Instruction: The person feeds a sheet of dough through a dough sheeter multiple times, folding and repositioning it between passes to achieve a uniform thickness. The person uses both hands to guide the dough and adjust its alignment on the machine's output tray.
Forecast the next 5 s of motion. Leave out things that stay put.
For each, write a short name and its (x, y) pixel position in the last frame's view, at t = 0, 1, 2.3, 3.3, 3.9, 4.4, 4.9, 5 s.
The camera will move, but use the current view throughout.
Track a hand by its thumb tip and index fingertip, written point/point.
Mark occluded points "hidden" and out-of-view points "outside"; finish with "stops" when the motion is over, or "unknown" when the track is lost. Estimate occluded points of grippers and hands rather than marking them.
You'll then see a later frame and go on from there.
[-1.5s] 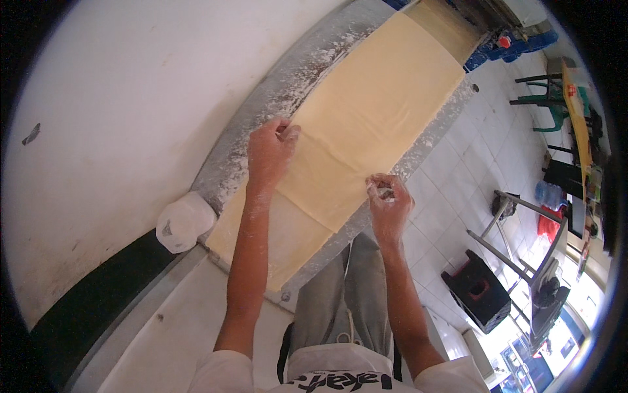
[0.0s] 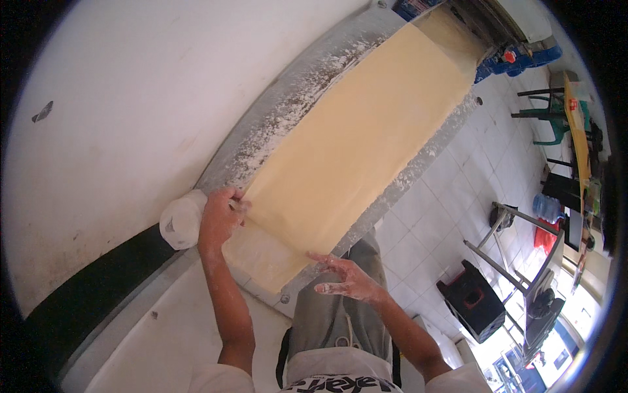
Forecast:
long pale yellow dough sheet: (348, 147) (357, 147) (339, 160) (342, 163) (334, 165) (332, 166) (325, 167) (325, 167)
left hand: (248, 203)/(244, 201) (231, 222)/(225, 214) (227, 241)/(221, 240) (223, 243)/(214, 240) (219, 243)/(213, 240) (220, 242)/(212, 240) (278, 248)/(266, 238) (307, 229)/(290, 209)
right hand: (317, 289)/(313, 249) (295, 298)/(292, 260) (286, 313)/(279, 279) (282, 311)/(274, 281) (281, 310)/(276, 281) (283, 310)/(279, 282) (312, 272)/(306, 253) (325, 194)/(319, 168)

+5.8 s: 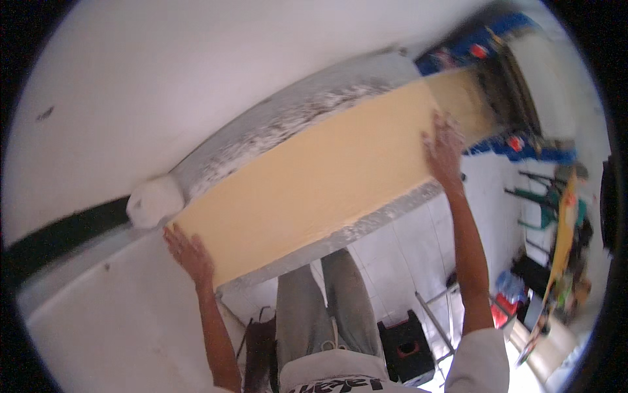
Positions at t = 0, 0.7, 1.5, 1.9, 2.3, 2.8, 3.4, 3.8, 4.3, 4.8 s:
left hand: (195, 235)/(173, 225) (196, 232)/(193, 234) (271, 249)/(251, 222) (256, 267)/(243, 239) (220, 229)/(196, 210) (203, 227)/(177, 218) (235, 223)/(211, 209) (233, 225)/(208, 211) (220, 236)/(200, 215) (228, 287)/(216, 263)
right hand: (425, 134)/(438, 110) (484, 135)/(490, 123) (165, 192)/(166, 184) (188, 192)/(193, 182) (265, 178)/(275, 144) (403, 122)/(426, 105) (415, 101)/(436, 82) (415, 129)/(435, 113) (275, 158)/(301, 128) (329, 175)/(361, 162)

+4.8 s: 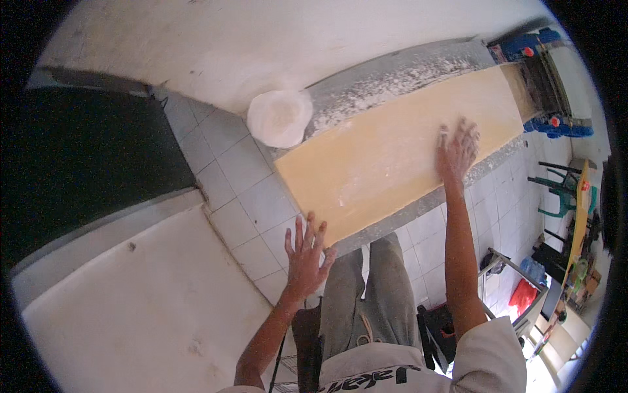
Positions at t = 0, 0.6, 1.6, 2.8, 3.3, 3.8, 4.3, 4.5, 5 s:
long pale yellow dough sheet: (402, 149) (402, 149) (402, 149) (428, 129) (423, 138) (427, 137) (432, 136) (434, 132) (423, 137)
left hand: (332, 250)/(319, 221) (303, 233)/(274, 209) (377, 187)/(354, 154) (485, 87)/(472, 73) (477, 91)/(471, 76) (481, 89)/(478, 80) (468, 81)/(458, 81) (462, 89)/(453, 82) (493, 107)/(495, 97)
right hand: (441, 128)/(465, 119) (317, 181)/(325, 144) (485, 118)/(499, 105) (499, 129)/(496, 120) (499, 130)/(503, 120) (507, 117)/(509, 113) (505, 142)/(502, 135) (509, 139)/(508, 134) (503, 133)/(508, 132)

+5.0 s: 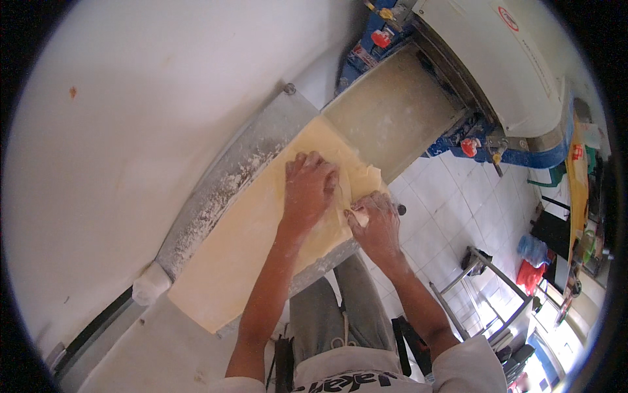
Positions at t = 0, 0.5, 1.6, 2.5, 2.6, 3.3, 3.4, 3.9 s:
long pale yellow dough sheet: (289, 216) (275, 230) (252, 248) (258, 248) (259, 248) (264, 239) (261, 237) (267, 236)
left hand: (330, 179)/(333, 159) (198, 258)/(224, 248) (199, 283)/(204, 273) (203, 289)/(200, 280) (205, 288)/(202, 280) (188, 300)/(186, 294) (183, 302)/(180, 297) (175, 304)/(172, 299)
right hand: (349, 212)/(360, 206) (236, 323)/(229, 315) (231, 315)/(230, 307) (242, 318)/(242, 311) (242, 318)/(242, 311) (214, 330)/(212, 320) (210, 332)/(208, 321) (201, 347)/(196, 328)

